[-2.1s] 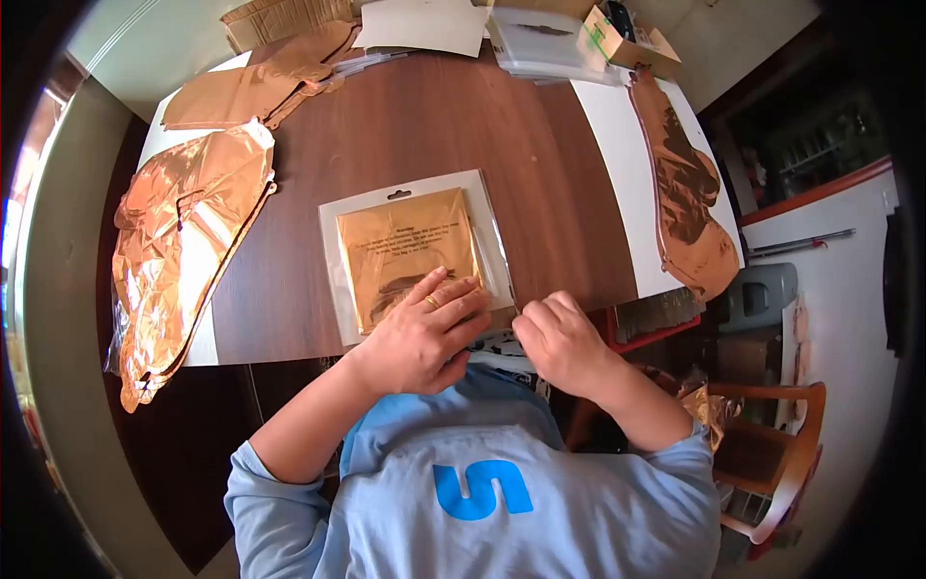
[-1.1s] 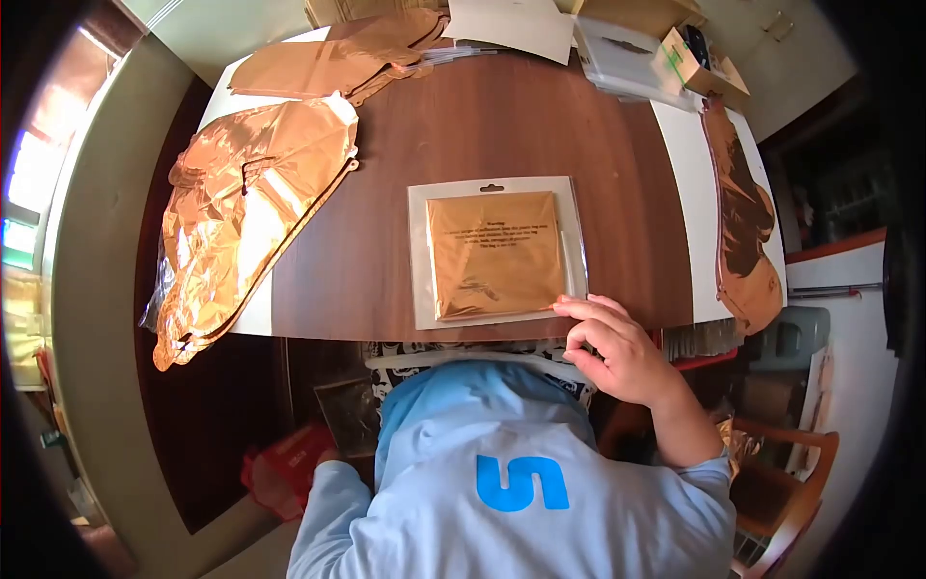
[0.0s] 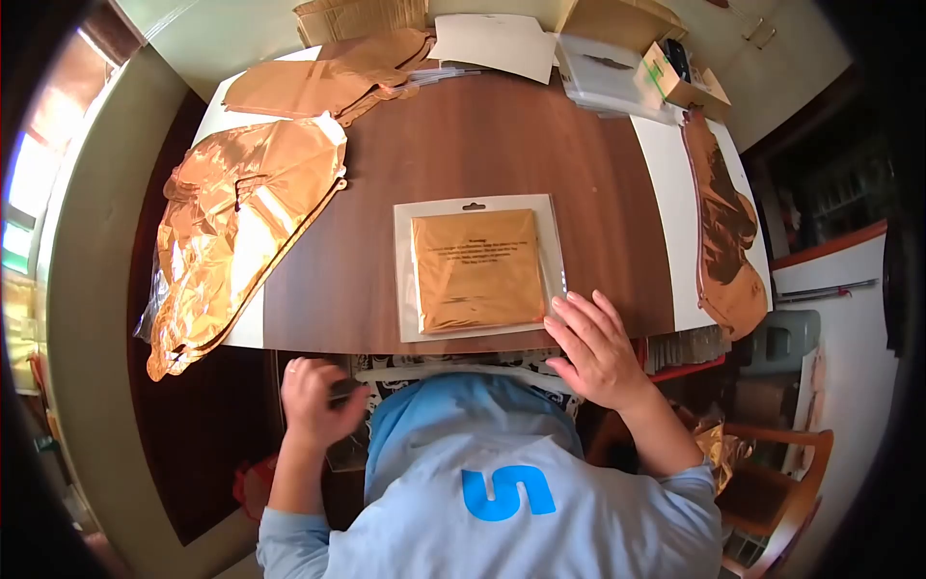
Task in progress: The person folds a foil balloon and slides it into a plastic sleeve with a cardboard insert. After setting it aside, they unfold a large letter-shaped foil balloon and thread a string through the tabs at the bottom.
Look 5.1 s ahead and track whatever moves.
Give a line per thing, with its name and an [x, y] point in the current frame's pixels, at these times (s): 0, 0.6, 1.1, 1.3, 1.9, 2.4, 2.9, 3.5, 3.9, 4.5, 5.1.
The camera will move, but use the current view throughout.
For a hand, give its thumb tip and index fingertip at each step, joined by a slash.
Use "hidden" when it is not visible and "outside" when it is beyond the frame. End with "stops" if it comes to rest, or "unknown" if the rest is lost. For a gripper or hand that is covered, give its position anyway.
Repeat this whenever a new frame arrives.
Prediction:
folded gold balloon in plastic sleeve with card insert: [477, 269] [488, 279] [492, 299] [531, 361] [667, 344] [697, 354] hidden hidden hidden hidden hidden
gold foil letter A balloon: [239, 221] [239, 221] [239, 221] [239, 221] [239, 221] [239, 221] [239, 221] [239, 221] [229, 218] [224, 225] [223, 206]
left hand: [359, 391]/[340, 369] [416, 343]/[406, 325] [453, 357]/[475, 327] [474, 399]/[498, 386] [457, 393]/[478, 388] [434, 402]/[451, 392] [419, 395]/[430, 385] [349, 374]/[355, 360] [208, 344]/[205, 321] [205, 345]/[205, 331] [183, 291]/[182, 279]
right hand: [558, 361]/[551, 324] [558, 330]/[572, 315] [596, 351]/[613, 320] [644, 343]/[653, 309] [719, 374]/[721, 369] [700, 361]/[700, 355] [690, 336]/[696, 327] [662, 338]/[669, 332] [564, 390]/[564, 394] [249, 305]/[245, 290] [211, 267]/[212, 266]

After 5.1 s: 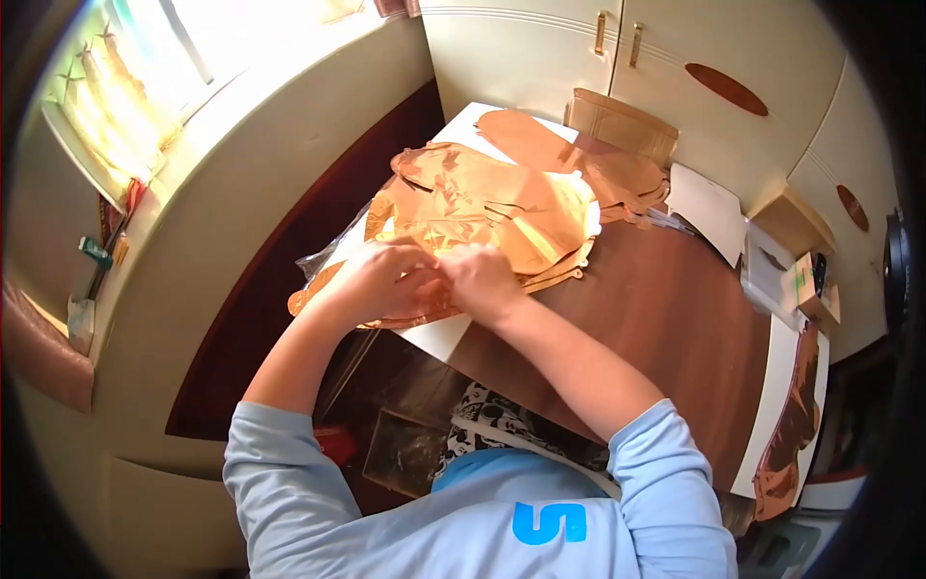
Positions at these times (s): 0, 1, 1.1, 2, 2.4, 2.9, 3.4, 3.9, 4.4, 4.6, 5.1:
gold foil letter A balloon: [470, 224] [634, 335] [632, 347] [601, 320] stops
gold foil letter B balloon: [790, 427] [790, 427] [790, 427] [790, 427] [790, 408] [786, 416] [790, 419] [793, 418] [827, 483] hidden [792, 369]
left hand: [423, 277]/[423, 265] [568, 290]/[575, 264] [595, 316]/[608, 279] [633, 337]/[653, 303] [637, 330]/[665, 309] [777, 378]/[783, 371] [819, 367]/[812, 351] [818, 375]/[813, 369] [787, 422]/[799, 386] [786, 421]/[798, 387] [742, 356]/[753, 334]
right hand: [448, 271]/[446, 270] [688, 377]/[694, 344] [683, 386]/[690, 348] [731, 246]/[744, 234] [807, 357]/[813, 366] [814, 368]/[812, 371] [824, 375]/[820, 377] [821, 366]/[820, 365] unknown

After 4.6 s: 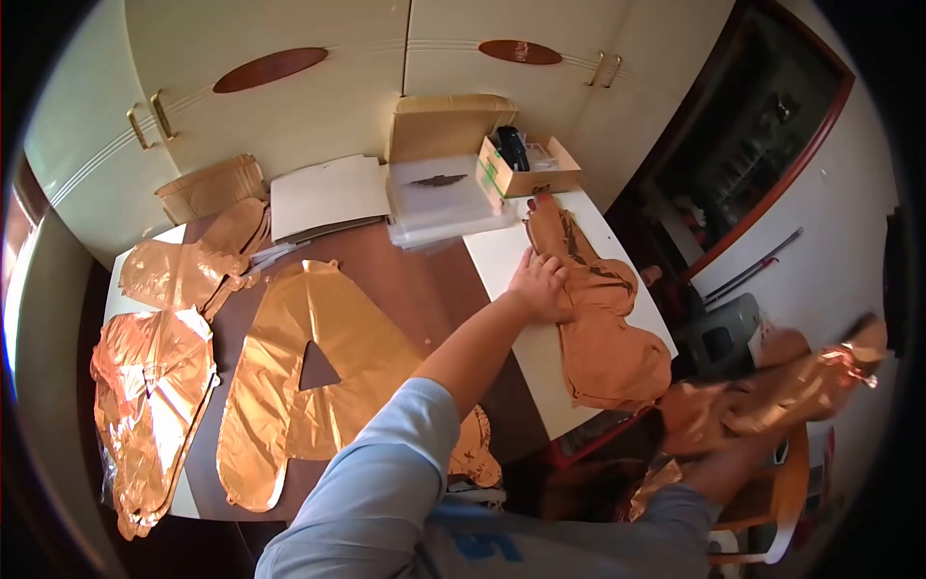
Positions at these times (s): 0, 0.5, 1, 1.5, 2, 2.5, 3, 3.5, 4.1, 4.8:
gold foil letter B balloon: [767, 398] [458, 330] [348, 387] [359, 381] stops
gold foil letter Y balloon: [192, 268] [192, 268] [192, 268] [187, 264] [189, 266] [186, 266] [185, 265] [183, 266] [185, 266] [164, 232]
left hand: [571, 317]/[562, 273] [407, 341]/[405, 307] [271, 440]/[256, 405] [234, 272]/[235, 261] [232, 269]/[235, 260] [228, 254]/[223, 253] [220, 246]/[222, 246] [214, 256]/[217, 248] [215, 253]/[208, 254] [122, 222]/[124, 227]
right hand: [813, 364]/[817, 363] [446, 235]/[448, 233] [277, 268]/[293, 271] [304, 319]/[300, 287] [265, 276]/[269, 268] [257, 257]/[260, 258] [244, 255]/[246, 256] [233, 253]/[240, 253] [235, 259]/[238, 254] [221, 280]/[230, 247]

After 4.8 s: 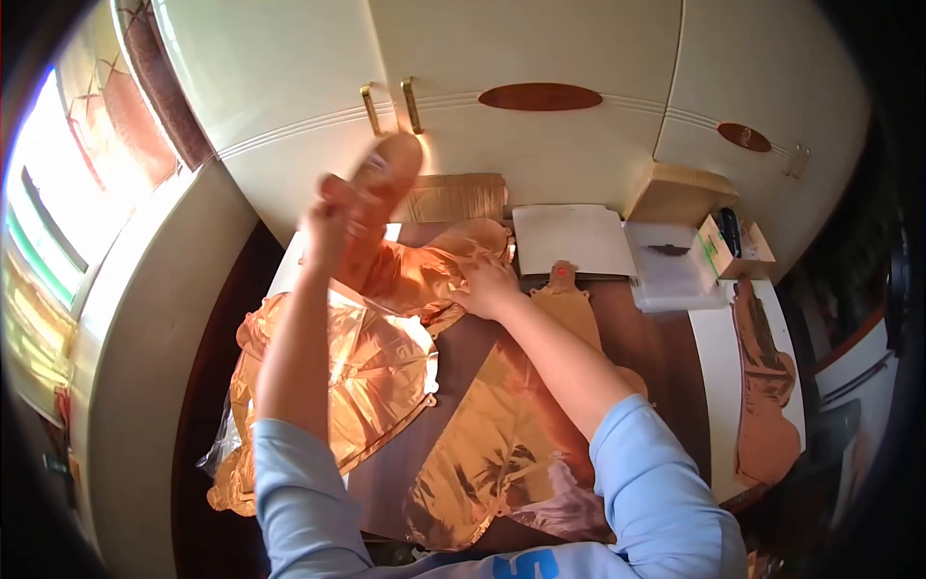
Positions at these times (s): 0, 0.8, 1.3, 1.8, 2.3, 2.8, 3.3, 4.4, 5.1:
gold foil letter Y balloon: [369, 224] [399, 249] [580, 254] [561, 408] [565, 415] [556, 415] stops
left hand: [343, 204]/[339, 210] [329, 254]/[327, 239] [518, 508]/[535, 473] [521, 512]/[519, 470] [505, 509]/[508, 469] [483, 497]/[482, 476] [462, 572]/[466, 564] [498, 571]/[499, 566] [506, 573]/[505, 567]
right hand: [450, 297]/[463, 265] [385, 249]/[371, 168] [674, 156]/[688, 157] [636, 512]/[631, 510] [598, 539]/[594, 533] [579, 547]/[580, 530] [570, 563]/[574, 556] [531, 567]/[534, 562] [521, 571]/[524, 567]

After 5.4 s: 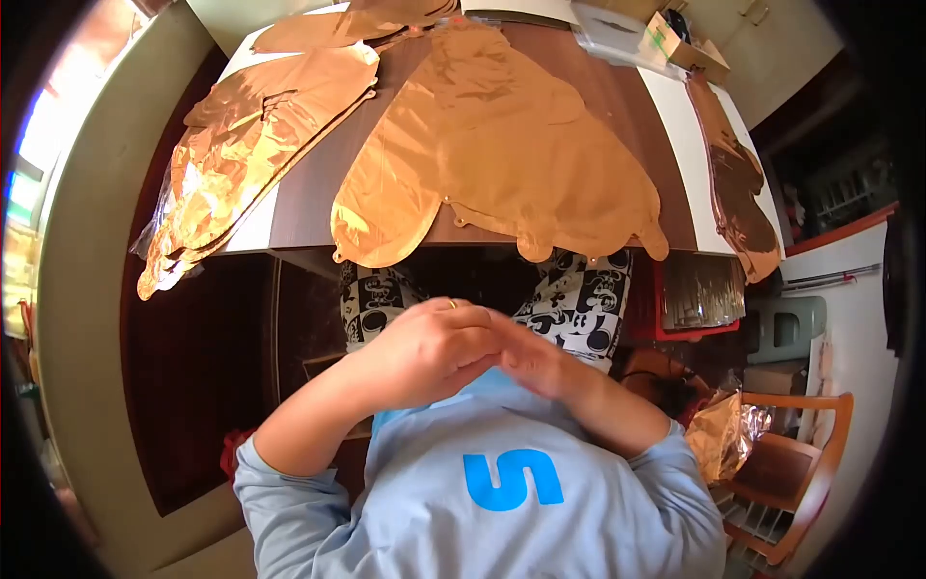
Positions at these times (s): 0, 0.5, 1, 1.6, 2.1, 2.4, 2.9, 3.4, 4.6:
thin white string: [480, 326] [477, 330] [560, 331] [504, 283] [554, 305] [499, 310] [491, 335] [520, 296] [502, 269]
left hand: [488, 357]/[491, 350] [470, 310]/[483, 302] [519, 392]/[528, 392] [482, 233]/[489, 235] [508, 323]/[522, 318] [473, 317]/[490, 308] [488, 360]/[512, 351] [493, 309]/[518, 302] [495, 298]/[519, 290]
right hand: [492, 344]/[467, 351] [491, 388]/[498, 380] [565, 287]/[562, 291] [537, 342]/[538, 341] [550, 278]/[551, 275] [529, 309]/[530, 307] [497, 315]/[500, 311] [517, 316]/[531, 318] [514, 319]/[522, 317]

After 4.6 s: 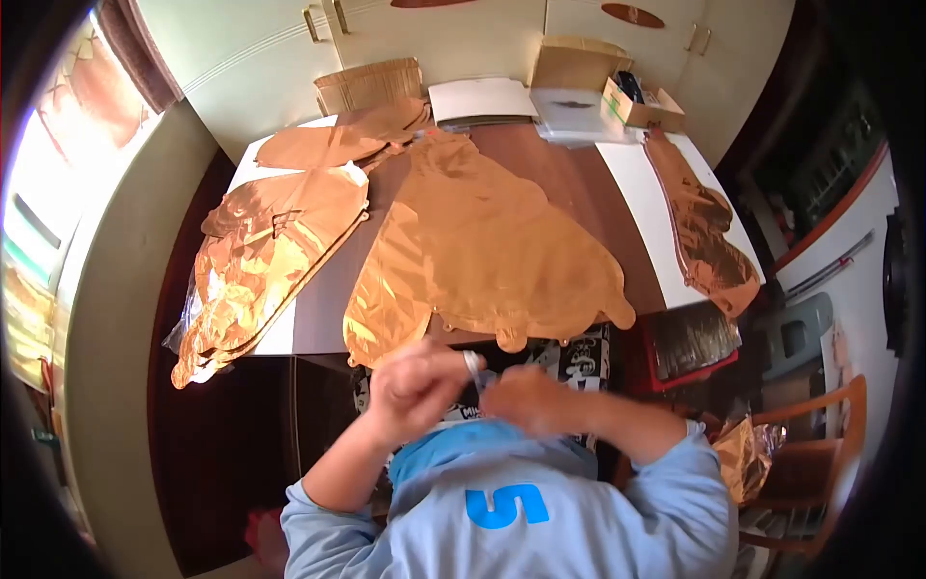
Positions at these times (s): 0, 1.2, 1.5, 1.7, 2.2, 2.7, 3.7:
thin white string: [476, 366] [515, 372] [518, 386] [501, 365] [493, 363] [481, 356] [501, 380]
left hand: [471, 389]/[487, 382] [486, 386]/[507, 376] [486, 405]/[507, 393] [475, 383]/[492, 373] [477, 385]/[494, 375] [471, 374]/[487, 361] [494, 391]/[505, 385]
right hand: [491, 401]/[498, 399] [509, 378]/[516, 382] [505, 374]/[512, 382] [504, 403]/[508, 406] [497, 410]/[501, 410] [495, 403]/[497, 403] [517, 353]/[528, 351]

